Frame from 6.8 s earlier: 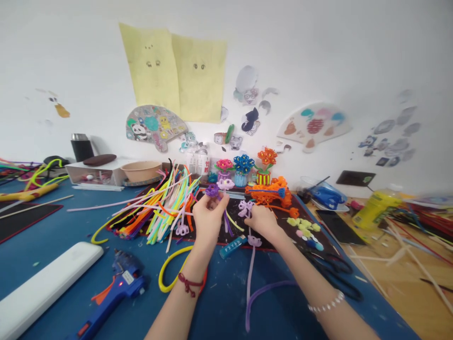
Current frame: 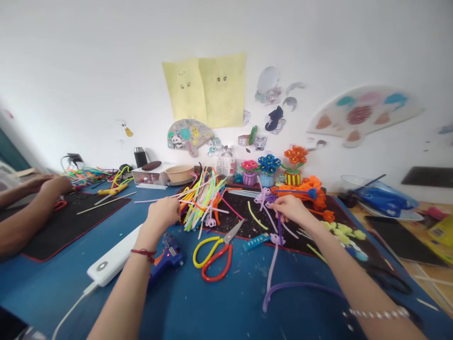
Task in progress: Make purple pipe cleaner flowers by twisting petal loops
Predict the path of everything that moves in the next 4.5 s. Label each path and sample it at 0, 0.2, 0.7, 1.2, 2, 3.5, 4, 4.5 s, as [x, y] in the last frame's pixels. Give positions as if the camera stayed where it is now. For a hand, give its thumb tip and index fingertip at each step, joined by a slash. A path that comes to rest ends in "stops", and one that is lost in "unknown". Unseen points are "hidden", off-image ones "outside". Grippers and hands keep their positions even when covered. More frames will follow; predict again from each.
dark purple pipe cleaner flower: [273, 201] [274, 205] [275, 205] [273, 207] [275, 212] stops
long purple pipe cleaner: hidden hidden hidden hidden [172, 199] [155, 207] [171, 168] [188, 125]
left hand: [178, 216]/[180, 217] [177, 217]/[180, 218] [178, 214]/[181, 216] [173, 201]/[169, 206] [168, 198]/[163, 202] [141, 204]/[142, 208] unknown
right hand: [269, 207]/[274, 215] [272, 211]/[279, 217] [277, 215]/[277, 215] [276, 215]/[278, 218] [241, 217]/[238, 224] [173, 212]/[173, 207] [172, 214]/[173, 206] [178, 178]/[179, 154]

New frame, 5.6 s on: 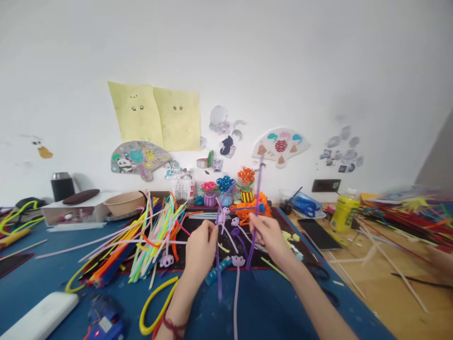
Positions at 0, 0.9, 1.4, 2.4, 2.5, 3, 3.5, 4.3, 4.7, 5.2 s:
long purple pipe cleaner: [219, 264] [230, 257] [218, 248] [236, 252] [236, 255] [229, 267] [227, 269] [244, 305] [251, 296] [232, 306]
long purple pipe cleaner: [256, 215] [232, 257] [220, 248] [238, 255] [239, 258] [237, 271] [234, 274] [242, 302] [240, 301] [251, 303]
left hand: [218, 228]/[216, 236] [235, 232]/[230, 245] [215, 223]/[215, 232] [237, 233]/[236, 244] [231, 230]/[232, 240] [206, 220]/[207, 227] [219, 225]/[213, 235] [223, 238]/[222, 240] [237, 244]/[234, 259] [241, 244]/[233, 267]
right hand: [249, 216]/[252, 235] [228, 261]/[238, 281] [236, 291]/[242, 302] [238, 261]/[243, 283] [239, 269]/[246, 290] [240, 294]/[250, 315] [232, 283]/[244, 297] [231, 285]/[239, 297] [235, 267]/[239, 289] [234, 261]/[245, 293]

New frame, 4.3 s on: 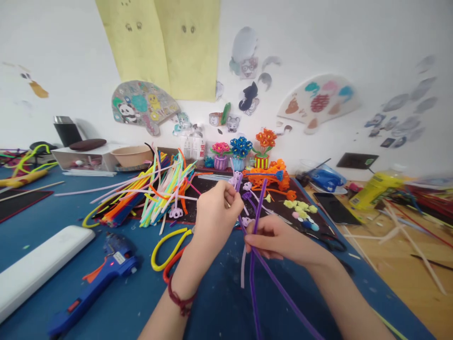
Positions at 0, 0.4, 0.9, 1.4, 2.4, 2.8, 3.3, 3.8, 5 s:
long purple pipe cleaner: [269, 272] [275, 261] [247, 266] [256, 268] [223, 224] [225, 227] [246, 241] [250, 251] [250, 252]
long purple pipe cleaner: [253, 260] [250, 258] [262, 262] [266, 266] [222, 226] [224, 229] [244, 243] [248, 252] [248, 253]
left hand: [236, 197]/[234, 199] [253, 205]/[246, 220] [258, 205]/[245, 226] [271, 213]/[257, 225] [202, 176]/[197, 184] [203, 177]/[198, 186] [237, 186]/[233, 199] [256, 201]/[243, 214] [233, 196]/[233, 215]
right hand: [242, 243]/[249, 254] [247, 227]/[249, 247] [247, 221]/[253, 251] [244, 232]/[254, 253] [244, 287]/[253, 293] [245, 290]/[260, 288] [236, 245]/[239, 252] [237, 255]/[245, 259] [235, 248]/[248, 257]

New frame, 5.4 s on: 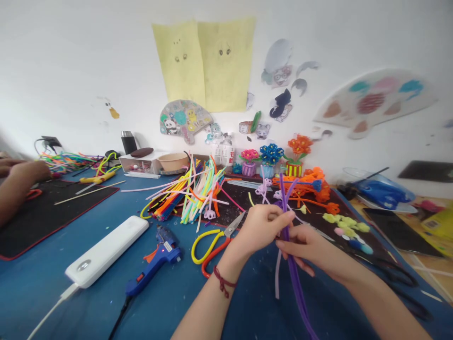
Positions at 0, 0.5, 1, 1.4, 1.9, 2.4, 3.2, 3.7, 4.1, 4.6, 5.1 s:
long purple pipe cleaner: [291, 259] [285, 248] [265, 217] [267, 219] [282, 229] [290, 257] [289, 255] [288, 254] [294, 254] [286, 230] [256, 195]
long purple pipe cleaner: [289, 260] [283, 249] [263, 219] [265, 223] [278, 230] [287, 250] [286, 256] [286, 255] [291, 254] [284, 230] [254, 197]
left hand: [296, 212]/[291, 231] [273, 196]/[268, 210] [247, 178]/[247, 189] [247, 179]/[246, 189] [271, 190]/[263, 203] [257, 182]/[249, 189] [253, 181]/[248, 189] [258, 183]/[250, 188] [275, 194]/[272, 207] [279, 200]/[273, 205] [247, 181]/[243, 185]
right hand: [273, 243]/[285, 259] [274, 254]/[285, 267] [284, 274]/[301, 270] [287, 257]/[290, 272] [275, 236]/[277, 251] [277, 250]/[284, 265] [278, 255]/[286, 271] [276, 257]/[289, 273] [282, 253]/[292, 269] [286, 248]/[297, 261] [296, 230]/[301, 240]

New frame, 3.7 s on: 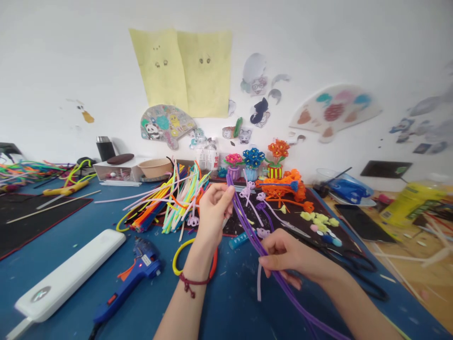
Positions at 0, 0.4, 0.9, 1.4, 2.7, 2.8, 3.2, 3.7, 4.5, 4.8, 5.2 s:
long purple pipe cleaner: [266, 257] [271, 256] [265, 233] [236, 201] [264, 207] [264, 208] [270, 207] [268, 208] [272, 207] [274, 206] [281, 205]
long purple pipe cleaner: [264, 258] [269, 257] [263, 233] [235, 202] [264, 210] [264, 211] [270, 209] [268, 209] [272, 208] [273, 208] [281, 207]
left hand: [236, 188]/[230, 194] [252, 198]/[252, 211] [257, 204]/[253, 209] [227, 187]/[223, 191] [263, 203]/[257, 205] [264, 203]/[257, 206] [238, 192]/[234, 200] [218, 191]/[221, 196] [223, 183]/[223, 189] [215, 220]/[210, 220] [196, 264]/[198, 262]
right hand: [256, 260]/[268, 276] [261, 256]/[272, 271] [264, 250]/[276, 263] [274, 232]/[279, 241] [270, 208]/[267, 211] [270, 207]/[267, 212] [273, 205]/[271, 209] [269, 206]/[268, 208] [271, 204]/[269, 207] [275, 204]/[273, 205] [279, 204]/[279, 210]

